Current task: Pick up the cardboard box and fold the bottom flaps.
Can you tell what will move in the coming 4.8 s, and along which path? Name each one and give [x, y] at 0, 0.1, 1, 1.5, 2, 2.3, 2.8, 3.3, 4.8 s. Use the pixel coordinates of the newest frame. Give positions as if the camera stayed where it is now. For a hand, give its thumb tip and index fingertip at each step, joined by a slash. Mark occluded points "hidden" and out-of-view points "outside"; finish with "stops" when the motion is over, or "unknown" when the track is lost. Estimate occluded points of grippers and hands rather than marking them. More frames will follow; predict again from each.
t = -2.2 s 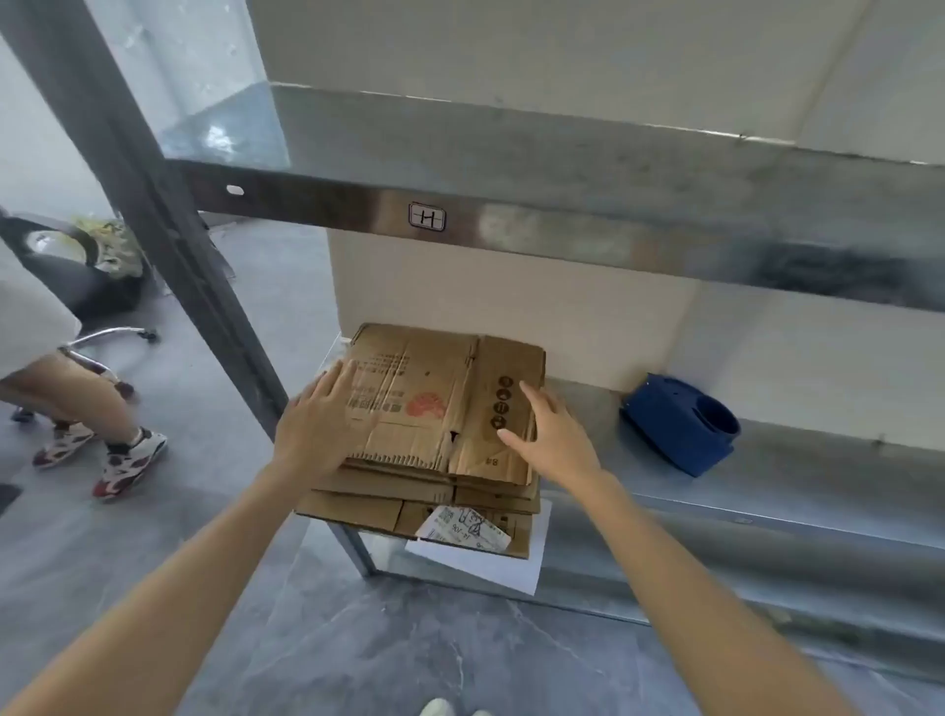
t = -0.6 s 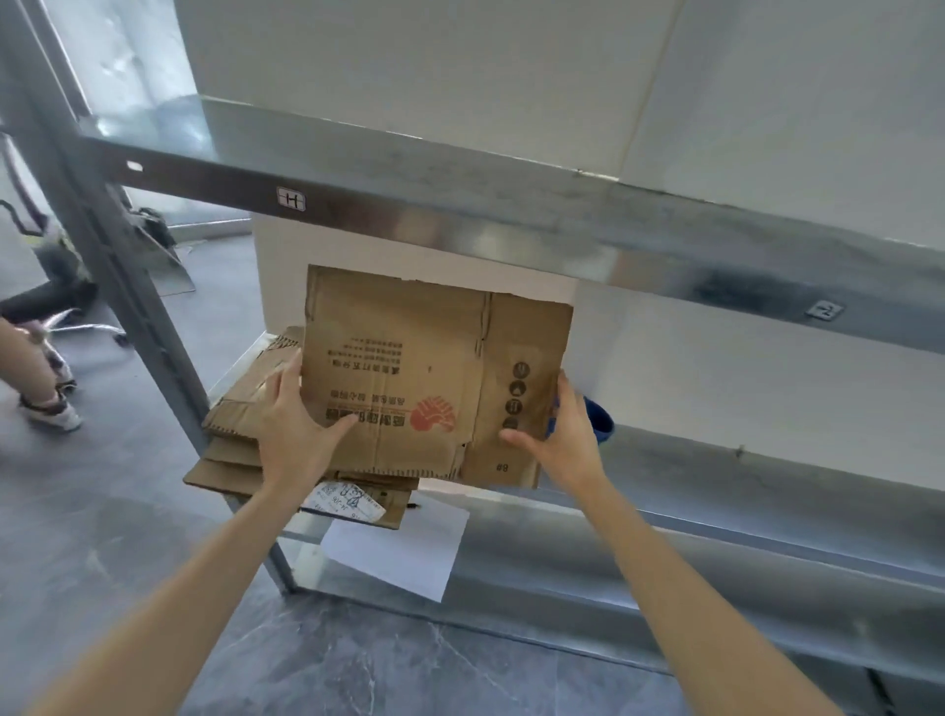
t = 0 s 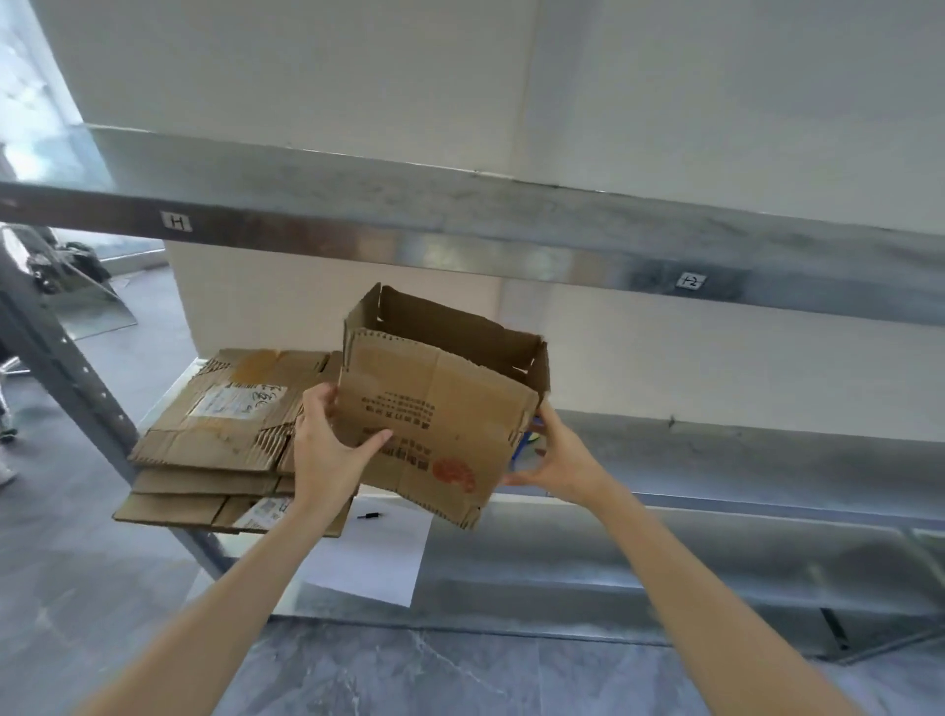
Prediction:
brown cardboard box with red logo: [437, 406] [453, 400] [468, 416] [641, 415] [683, 408] [677, 408] [681, 408] [681, 412] [664, 416]
left hand: [392, 430]/[342, 385] [404, 429]/[358, 386] [421, 419]/[383, 364] [596, 419]/[553, 363] [637, 420]/[611, 367] [628, 421]/[611, 372] [628, 417]/[621, 366] [632, 420]/[631, 375] [643, 405]/[616, 331]
right hand: [491, 478]/[512, 390] [502, 474]/[515, 407] [522, 429]/[559, 377] [693, 429]/[718, 376] [722, 427]/[741, 381] [712, 425]/[731, 386] [726, 415]/[729, 388] [735, 399]/[716, 405] [698, 405]/[728, 352]

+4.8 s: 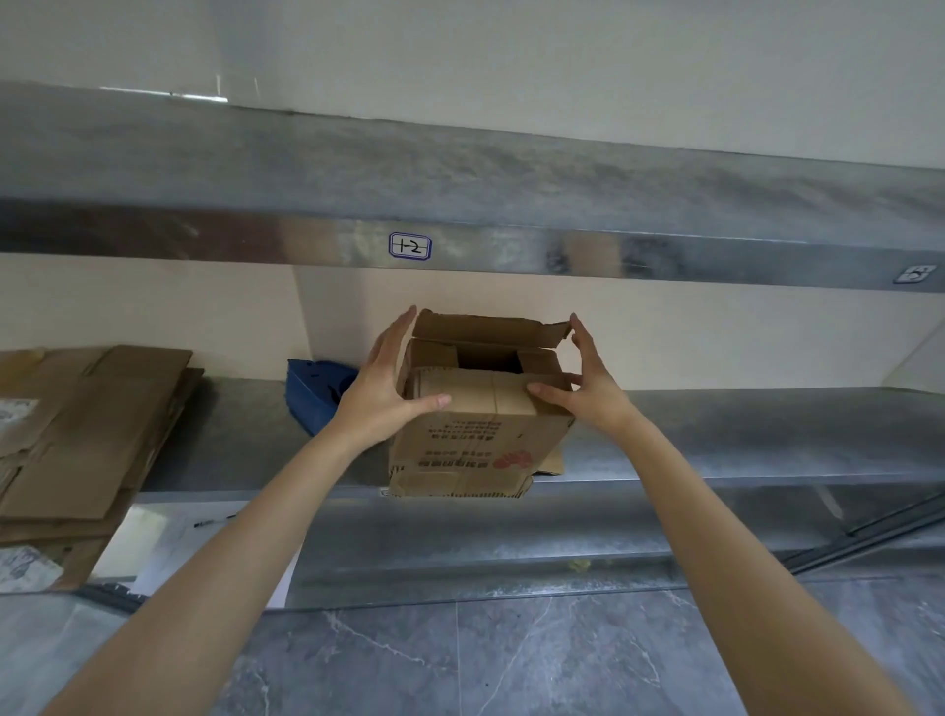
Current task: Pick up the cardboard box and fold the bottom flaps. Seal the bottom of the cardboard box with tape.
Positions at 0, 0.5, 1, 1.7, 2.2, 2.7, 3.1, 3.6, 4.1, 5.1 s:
brown cardboard box with red logo: [478, 406] [508, 427] [498, 429] [430, 431] [421, 435] [452, 430] [450, 431] [444, 427] stops
left hand: [452, 395]/[414, 305] [471, 422]/[464, 388] [457, 419]/[449, 392] [381, 423]/[382, 393] [372, 432]/[367, 401] [413, 416]/[406, 389] [408, 415]/[400, 361] [291, 403]/[273, 358] [185, 419]/[159, 367] [170, 420]/[148, 371]
right hand: [530, 385]/[571, 316] [559, 409]/[560, 379] [544, 408]/[547, 380] [475, 407]/[484, 379] [470, 417]/[476, 388] [507, 407]/[509, 383] [496, 398]/[512, 363] [356, 353]/[364, 320] [283, 397]/[313, 354] [288, 399]/[293, 349]

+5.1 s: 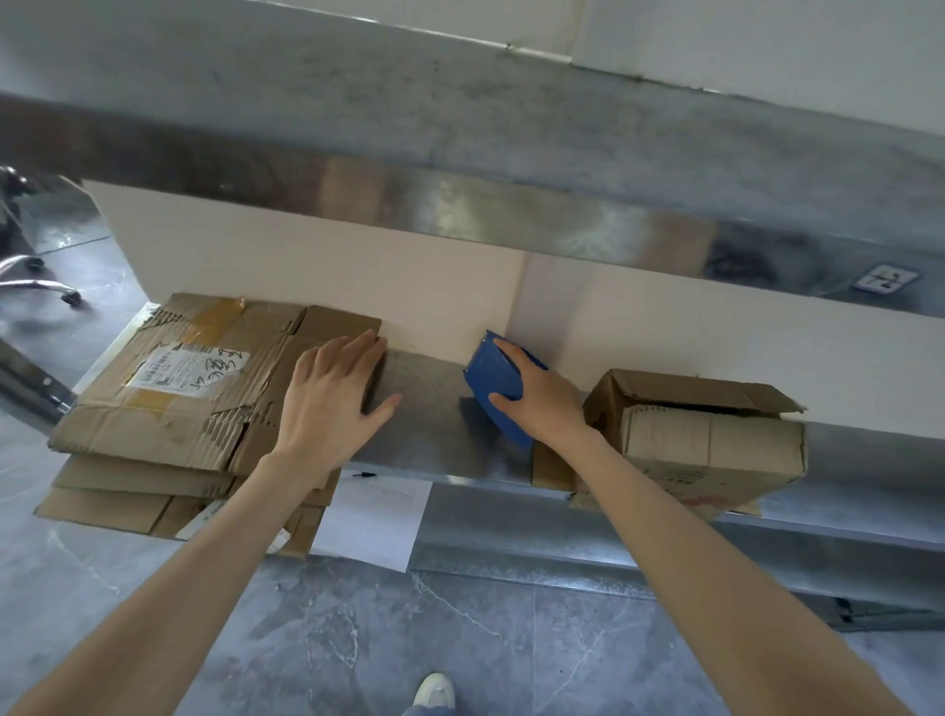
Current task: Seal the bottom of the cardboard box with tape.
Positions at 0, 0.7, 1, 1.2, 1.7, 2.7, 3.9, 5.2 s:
brown cardboard box with red logo: [691, 443] [691, 443] [700, 459] [700, 458] [704, 458] [706, 468] [759, 471] [759, 471]
blue tape dispenser: [503, 387] [748, 378] [866, 429] [856, 430] [827, 419] [768, 407] [818, 426] [918, 444]
left hand: [395, 399]/[374, 344] [572, 405]/[559, 340] [673, 428]/[661, 372] [663, 432]/[650, 397] [660, 434]/[641, 397] [649, 432]/[635, 382] [648, 391]/[700, 384] [603, 397]/[606, 396]
right hand: [493, 389]/[500, 335] [698, 369]/[714, 292] [804, 427]/[826, 360] [791, 431]/[814, 364] [772, 432]/[770, 359] [720, 426]/[708, 356] [753, 452]/[741, 379] [837, 434]/[812, 369]

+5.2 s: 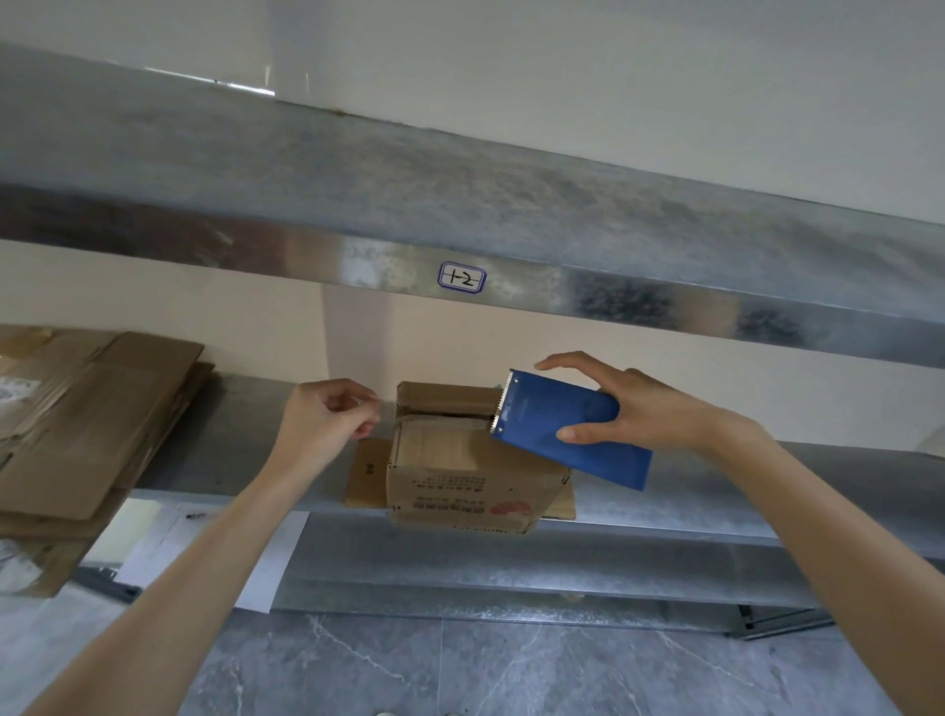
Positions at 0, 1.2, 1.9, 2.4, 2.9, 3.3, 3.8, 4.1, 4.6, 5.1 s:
brown cardboard box with red logo: [470, 462] [471, 451] [471, 453] [471, 453] [471, 453] [475, 457] [491, 455] [498, 454] stops
blue tape dispenser: [569, 428] [564, 419] [565, 417] [562, 419] [565, 419] [567, 421] [602, 426] [662, 433] [665, 441] [634, 455]
left hand: [378, 408]/[378, 406] [411, 436]/[388, 406] [377, 416]/[384, 424] [380, 421]/[383, 428] [388, 433]/[372, 420] [480, 493]/[462, 388] [476, 487]/[469, 394] stops
right hand: [558, 429]/[538, 370] [545, 424]/[527, 382] [541, 421]/[522, 385] [539, 422]/[521, 386] [541, 422]/[523, 387] [543, 420]/[524, 384] [579, 429]/[554, 389] [641, 439]/[610, 397] [635, 448]/[614, 407] [608, 460]/[589, 401]

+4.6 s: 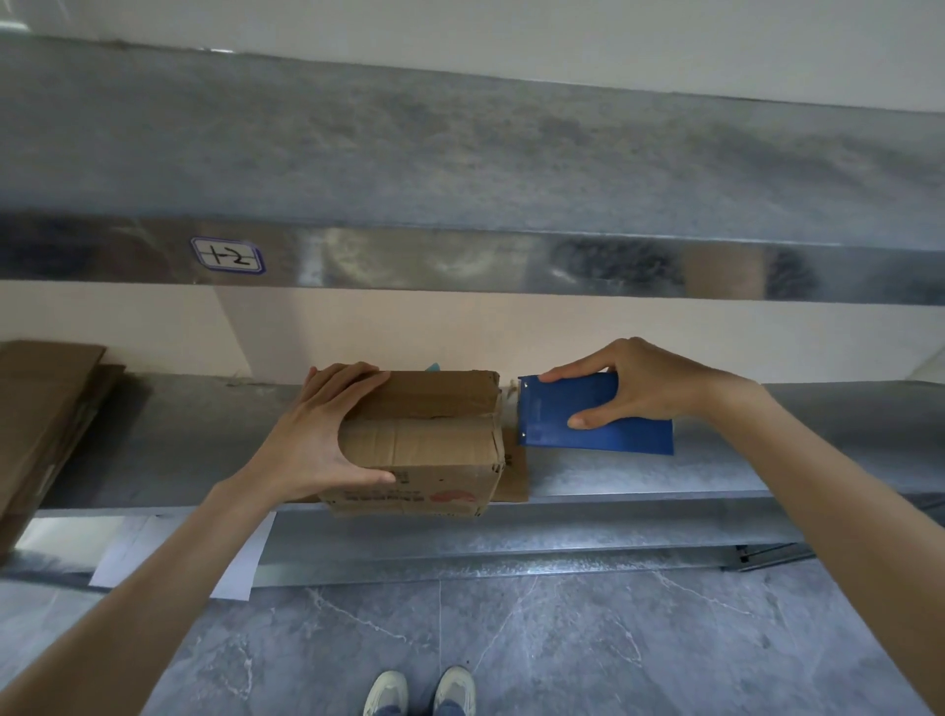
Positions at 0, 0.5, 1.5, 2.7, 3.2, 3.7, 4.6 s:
brown cardboard box with red logo: [416, 443] [411, 444] [407, 449] [286, 451] [285, 453] [277, 454] [268, 441]
blue tape dispenser: [594, 413] [567, 429] [545, 434] [466, 420] [460, 423] [464, 413] [464, 413]
left hand: [395, 478]/[387, 371] [395, 478]/[388, 373] [396, 478]/[389, 372] [276, 475]/[265, 365] [275, 476]/[264, 371] [266, 477]/[265, 375] [270, 485]/[259, 384]
right hand: [566, 422]/[540, 377] [541, 435]/[524, 369] [509, 420]/[498, 374] [459, 434]/[473, 366] [453, 431]/[474, 371] [461, 402]/[487, 354] [309, 416]/[280, 400]

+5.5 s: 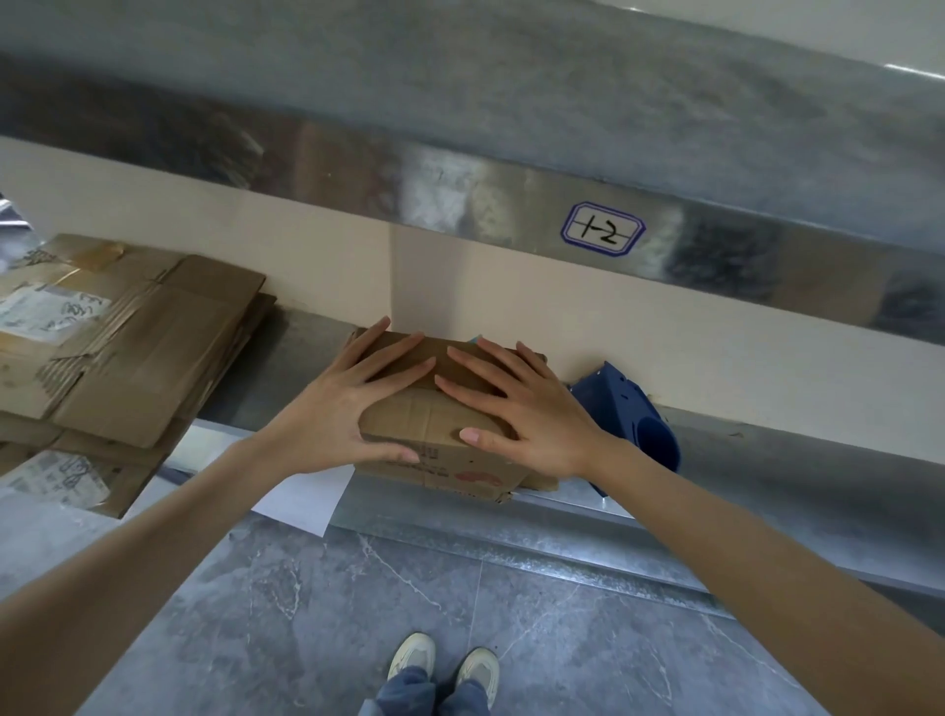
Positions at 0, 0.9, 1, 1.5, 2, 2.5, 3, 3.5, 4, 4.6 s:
brown cardboard box with red logo: [440, 419] [445, 415] [441, 415] [441, 416] [439, 415] [438, 416] [442, 417] [441, 416] [431, 410] [417, 408]
left hand: [423, 452]/[430, 353] [419, 454]/[417, 340] [418, 457]/[425, 350] [418, 441]/[431, 351] [410, 453]/[433, 367] [412, 444]/[416, 354] [411, 450]/[399, 332] [420, 431]/[366, 320] [400, 435]/[370, 305] [381, 407]/[376, 306]
right hand: [464, 424]/[440, 372] [474, 423]/[467, 355] [470, 440]/[461, 364] [467, 438]/[450, 378] [470, 446]/[453, 371] [470, 434]/[468, 361] [477, 407]/[513, 329] [474, 392]/[547, 334] [475, 384]/[542, 327] [471, 382]/[516, 333]

